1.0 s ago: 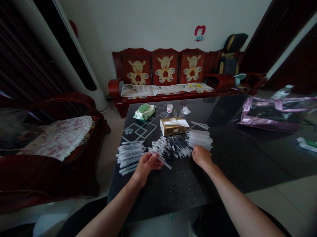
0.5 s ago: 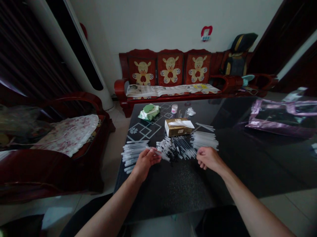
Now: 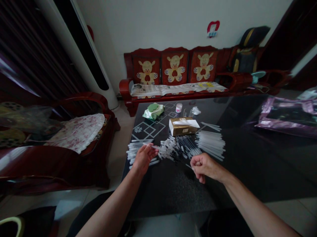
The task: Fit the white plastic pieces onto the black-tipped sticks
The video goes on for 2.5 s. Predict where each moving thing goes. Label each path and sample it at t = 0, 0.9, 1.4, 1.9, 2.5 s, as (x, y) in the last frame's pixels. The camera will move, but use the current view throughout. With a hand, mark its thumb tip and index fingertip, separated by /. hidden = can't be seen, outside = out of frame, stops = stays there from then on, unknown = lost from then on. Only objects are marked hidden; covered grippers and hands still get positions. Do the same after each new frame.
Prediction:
translucent white plastic pen tube: (153, 147) (171, 158) (165, 154) stops
thin black-tipped stick: (192, 168) (185, 153) (190, 152) hidden hidden
left hand: (151, 145)/(152, 145) (165, 155)/(163, 154) (159, 151)/(158, 150) stops
right hand: (193, 170)/(193, 170) (189, 158)/(186, 158) (192, 151)/(190, 152) (184, 152)/(182, 148) (188, 155)/(185, 154)

